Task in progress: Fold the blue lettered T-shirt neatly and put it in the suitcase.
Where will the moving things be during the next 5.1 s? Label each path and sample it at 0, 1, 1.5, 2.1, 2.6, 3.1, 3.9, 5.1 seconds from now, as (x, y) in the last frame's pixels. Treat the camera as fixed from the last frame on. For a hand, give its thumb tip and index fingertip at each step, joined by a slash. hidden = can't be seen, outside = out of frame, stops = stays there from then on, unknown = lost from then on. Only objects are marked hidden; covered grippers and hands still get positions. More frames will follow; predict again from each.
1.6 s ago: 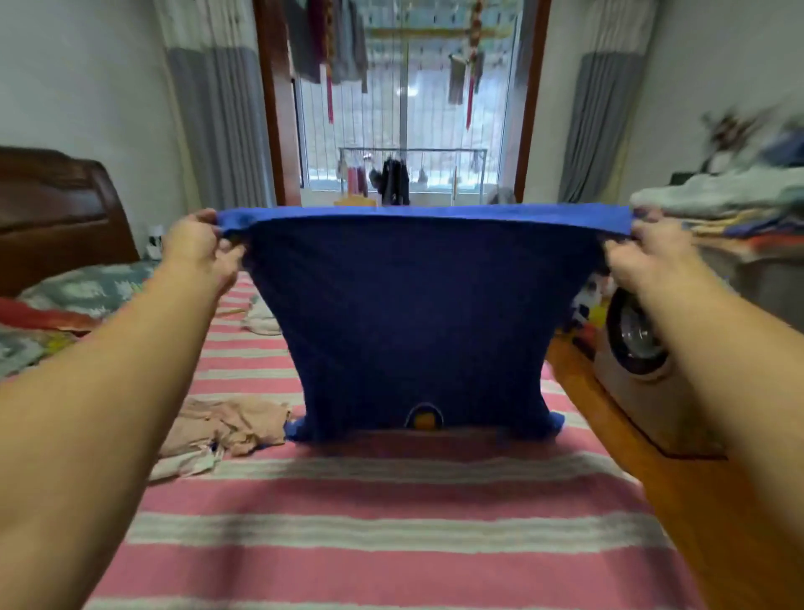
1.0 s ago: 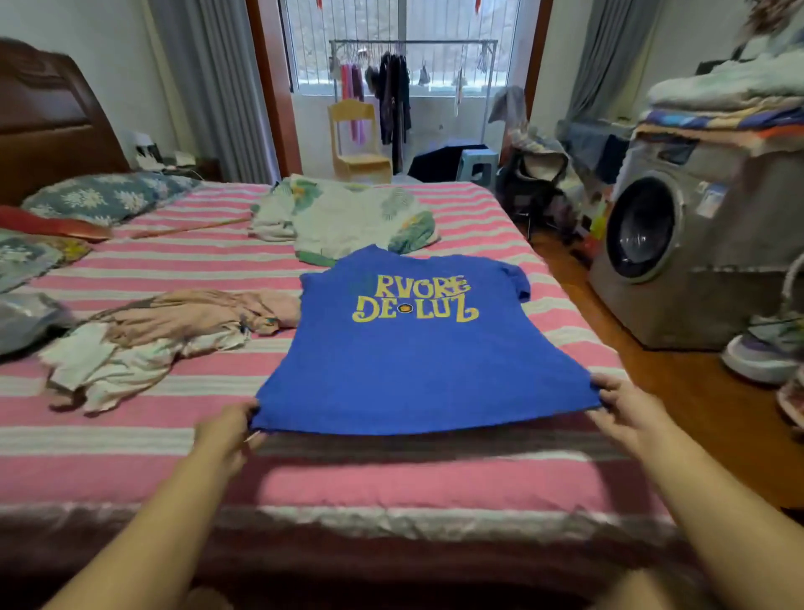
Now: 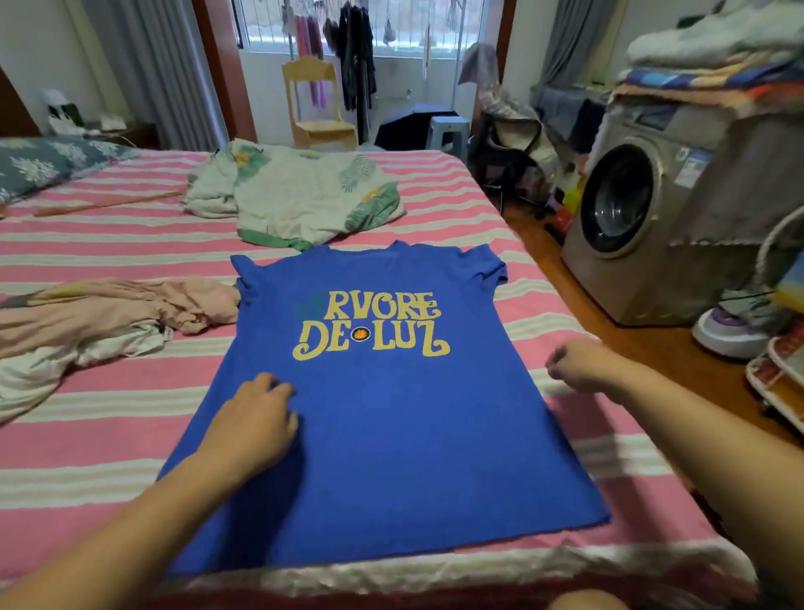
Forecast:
blue lettered T-shirt: (377, 390) (378, 329) (383, 323) (462, 295) (451, 286) (455, 291) (421, 262) (380, 325)
left hand: (291, 409)/(291, 390) (424, 302)/(419, 294) (425, 304)/(421, 300) (540, 261)/(534, 252) (524, 259)/(535, 264) (538, 254)/(541, 255) (501, 208)/(502, 207) (421, 243)/(412, 237)
right hand: (556, 370)/(552, 375) (528, 230)/(529, 237) (539, 262)/(545, 277) (529, 289)/(550, 281) (547, 290)/(560, 294) (533, 318)/(554, 302) (525, 271)/(532, 270) (549, 430)/(548, 430)

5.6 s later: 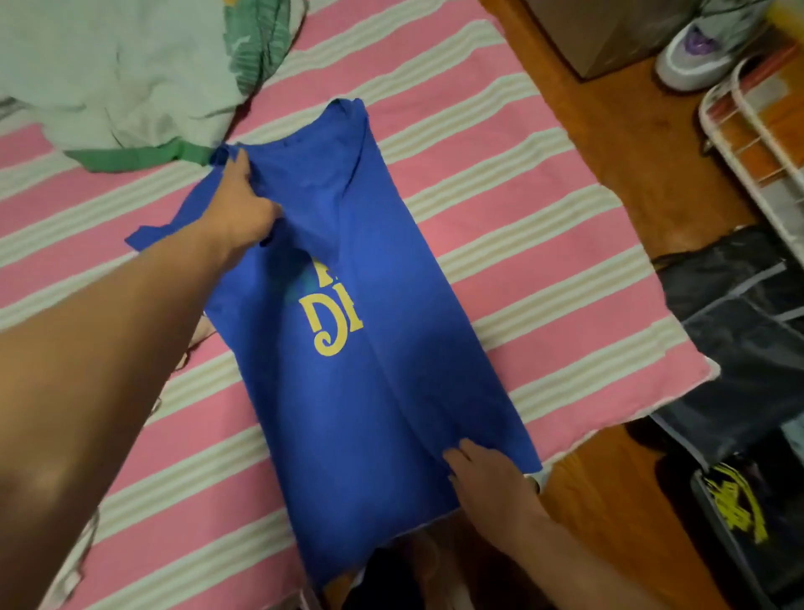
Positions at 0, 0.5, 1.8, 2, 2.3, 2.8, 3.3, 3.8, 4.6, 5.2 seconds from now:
blue lettered T-shirt: (358, 346) (353, 348) (357, 293) (349, 289) (353, 295) (367, 304) (380, 300) (377, 301) (351, 293) (357, 287)
left hand: (278, 213)/(256, 160) (298, 346)/(295, 351) (251, 253)/(252, 265) (246, 271)/(246, 279) (276, 279)/(270, 298) (349, 218)/(339, 223) (350, 269)/(335, 270) (337, 278)/(334, 281) (285, 258)/(283, 273) (328, 277)/(315, 256)
right hand: (463, 509)/(464, 494) (478, 437)/(478, 434) (310, 137)/(309, 140) (304, 174)/(296, 174) (234, 225)/(215, 220) (316, 158)/(300, 147) (342, 162)/(340, 150) (380, 204)/(385, 207) (277, 171)/(277, 152) (317, 166)/(314, 169)

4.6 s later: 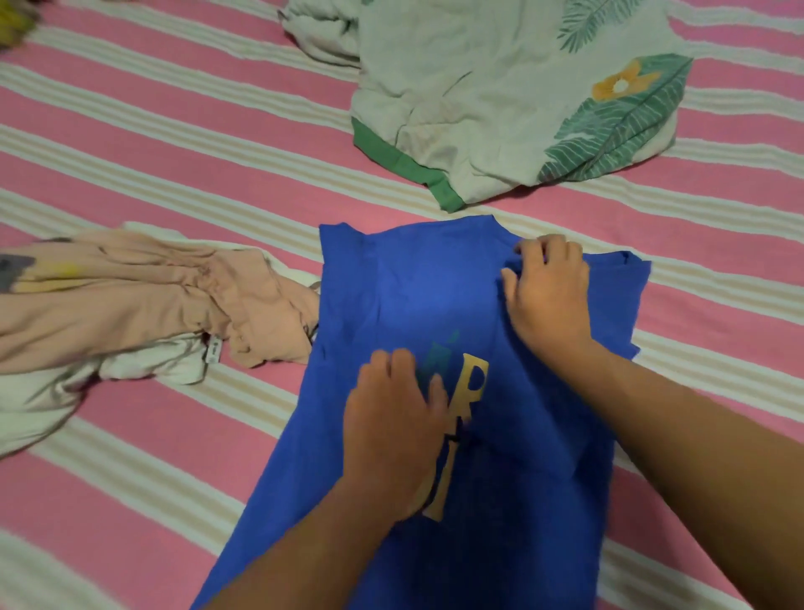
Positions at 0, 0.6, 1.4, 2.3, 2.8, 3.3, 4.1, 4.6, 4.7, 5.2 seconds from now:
blue lettered T-shirt: (465, 472) (479, 479) (435, 514) (404, 603) (493, 538) (520, 542) (543, 472) (543, 445) (539, 446) (558, 454)
left hand: (435, 373)/(417, 381) (461, 444)/(469, 404) outside outside outside outside (558, 355)/(541, 313) (617, 289)/(618, 283) (611, 291)/(615, 292) (621, 369)/(613, 323)
right hand: (506, 271)/(522, 254) (556, 307)/(546, 302) (524, 438)/(500, 432) (531, 340)/(535, 323) (745, 416)/(724, 400) (740, 462)/(722, 450) (774, 425)/(767, 437) (764, 410)/(733, 424) (761, 412)/(734, 420) (757, 414)/(735, 409)

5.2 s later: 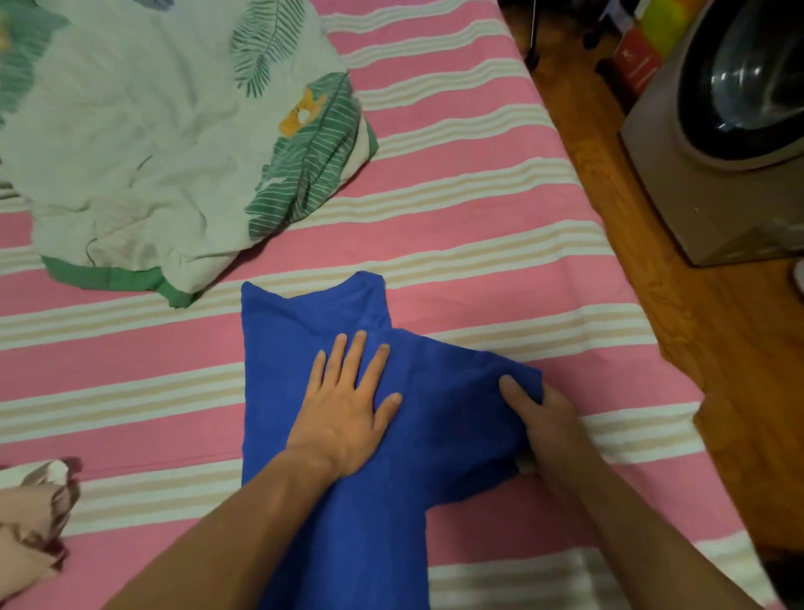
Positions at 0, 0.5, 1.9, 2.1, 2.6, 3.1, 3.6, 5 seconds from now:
blue lettered T-shirt: (358, 516) (309, 597) (335, 544) (330, 547) (324, 573) (327, 557) (302, 606) outside
left hand: (395, 388)/(382, 342) (257, 389)/(303, 400) (282, 375)/(271, 380) (246, 365)/(233, 385) (293, 501)/(257, 469) (265, 388)/(232, 378) (222, 467)/(231, 438) (331, 569)/(324, 490)
right hand: (500, 377)/(490, 378) (321, 441)/(334, 400) (386, 341)/(387, 344) (370, 332)/(379, 335) (344, 531)/(354, 484) (382, 376)/(390, 358) (379, 424)/(381, 405) (344, 561)/(349, 489)

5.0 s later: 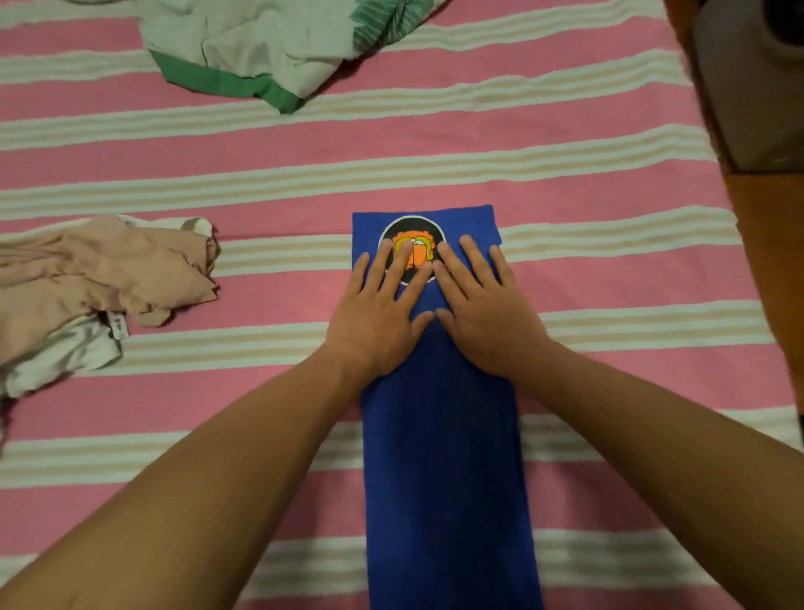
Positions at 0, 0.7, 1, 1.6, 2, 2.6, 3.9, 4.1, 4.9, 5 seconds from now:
blue lettered T-shirt: (440, 415) (441, 421) (440, 365) (443, 416) (439, 407) (439, 426) (435, 440) (436, 440) outside outside
left hand: (430, 313)/(423, 261) outside/(414, 607) (395, 405)/(378, 407) (369, 535)/(366, 544) (437, 512)/(434, 443) (394, 609)/(427, 571) (417, 438)/(389, 386) (423, 429)/(386, 381) outside outside
right hand: (439, 311)/(443, 263) outside (497, 433)/(500, 397) (534, 532)/(548, 521) (481, 506)/(472, 440) (542, 591)/(518, 554) (453, 428)/(469, 366) (466, 436)/(490, 377) outside outside

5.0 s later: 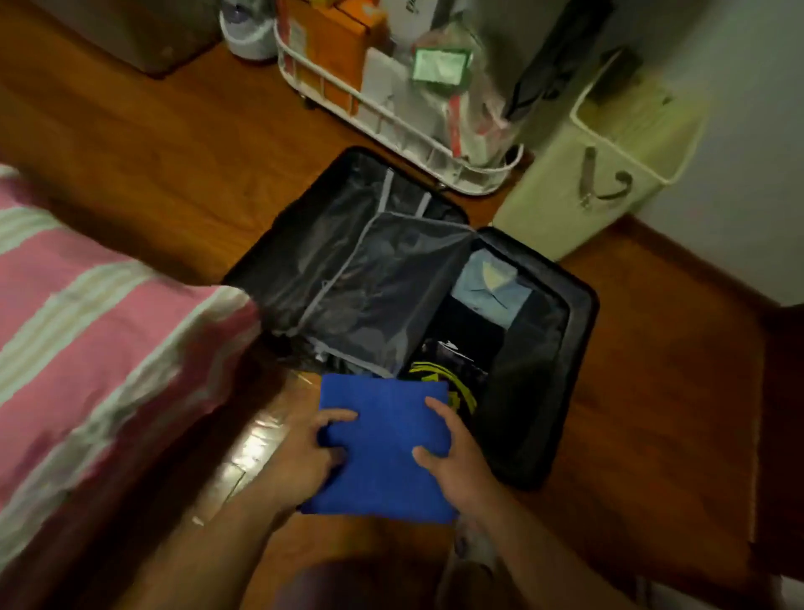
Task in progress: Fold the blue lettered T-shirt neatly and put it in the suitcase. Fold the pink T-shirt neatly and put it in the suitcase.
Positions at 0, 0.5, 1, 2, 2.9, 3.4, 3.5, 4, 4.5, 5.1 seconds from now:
blue lettered T-shirt: (381, 447) (502, 352) (476, 331) hidden hidden hidden hidden hidden hidden hidden
left hand: (338, 453)/(353, 421) (473, 348)/(487, 334) (459, 342)/(457, 324) unknown
right hand: (409, 444)/(420, 397) (518, 366)/(523, 341) (488, 357)/(495, 333) unknown

